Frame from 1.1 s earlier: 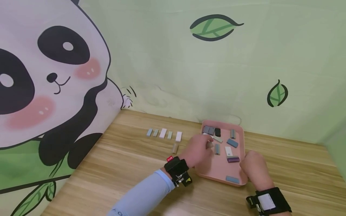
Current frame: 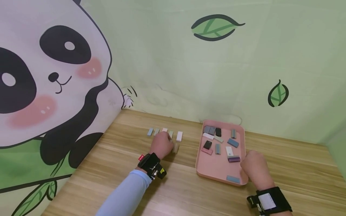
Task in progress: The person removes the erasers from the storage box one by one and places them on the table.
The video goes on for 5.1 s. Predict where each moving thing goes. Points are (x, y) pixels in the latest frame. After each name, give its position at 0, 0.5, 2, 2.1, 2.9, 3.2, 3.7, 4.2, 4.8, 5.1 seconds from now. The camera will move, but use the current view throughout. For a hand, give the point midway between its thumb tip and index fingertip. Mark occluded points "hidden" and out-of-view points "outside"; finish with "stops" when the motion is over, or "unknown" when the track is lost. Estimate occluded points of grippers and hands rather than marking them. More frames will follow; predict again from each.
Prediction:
purple eraser: (234, 159) (234, 159) (234, 159) (234, 159) hidden hidden (218, 159) (192, 136) (164, 132) (160, 138)
left hand: (169, 140) (168, 143) (230, 152) (230, 154) (226, 160) (220, 163) (214, 156) (192, 135) (165, 132) (162, 137)

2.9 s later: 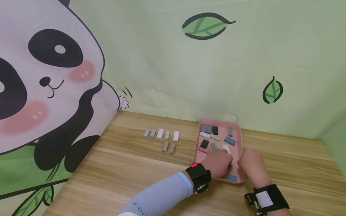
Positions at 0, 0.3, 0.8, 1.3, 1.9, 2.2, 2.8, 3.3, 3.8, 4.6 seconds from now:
purple eraser: hidden hidden (215, 157) (188, 136) (160, 133) (157, 138) (159, 141) (158, 143) stops
left hand: (223, 159) (217, 161) (211, 155) (188, 135) (161, 132) (159, 138) (159, 141) (158, 139) (188, 129) (222, 144)

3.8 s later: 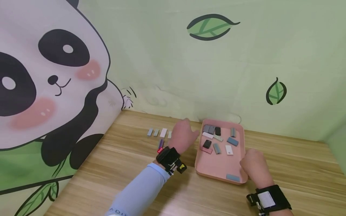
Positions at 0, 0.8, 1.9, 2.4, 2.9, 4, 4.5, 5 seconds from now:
white eraser with a small mark: (229, 150) hidden hidden (219, 156) (179, 132) (154, 140) (155, 140) (153, 143)
left hand: (191, 128) (224, 145) (224, 156) (212, 152) (178, 130) (154, 141) (154, 139) (178, 124)

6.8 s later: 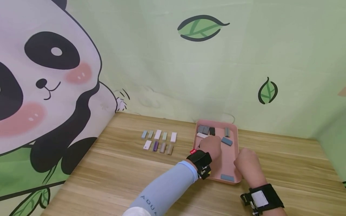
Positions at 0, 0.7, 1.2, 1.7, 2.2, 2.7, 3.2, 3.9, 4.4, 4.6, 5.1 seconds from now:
gray-teal eraser: hidden (195, 130) (154, 127) (139, 137) (141, 140) (141, 142) stops
left hand: (212, 141) (189, 131) (154, 126) (140, 137) (140, 142) (143, 135) (173, 130) (191, 147) stops
right hand: (231, 157) (231, 158) (232, 158) (231, 158) (232, 158) (231, 159) (231, 158) (232, 159) (230, 156) (225, 157) (215, 167)

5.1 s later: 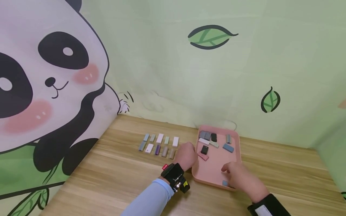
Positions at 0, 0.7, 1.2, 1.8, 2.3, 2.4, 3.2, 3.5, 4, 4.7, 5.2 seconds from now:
light blue eraser: (226, 184) (222, 179) (231, 165) (257, 157) (257, 159) (258, 160) (258, 157) stops
blue eraser: (229, 148) (229, 148) (229, 148) (229, 148) (229, 148) (229, 148) (229, 148) (229, 148) (225, 146) (223, 153) (222, 159)
right hand: (217, 172) (214, 174) (222, 159) (248, 149) (248, 150) (248, 151) (224, 137) (215, 141) (218, 143) (216, 148) (215, 155)

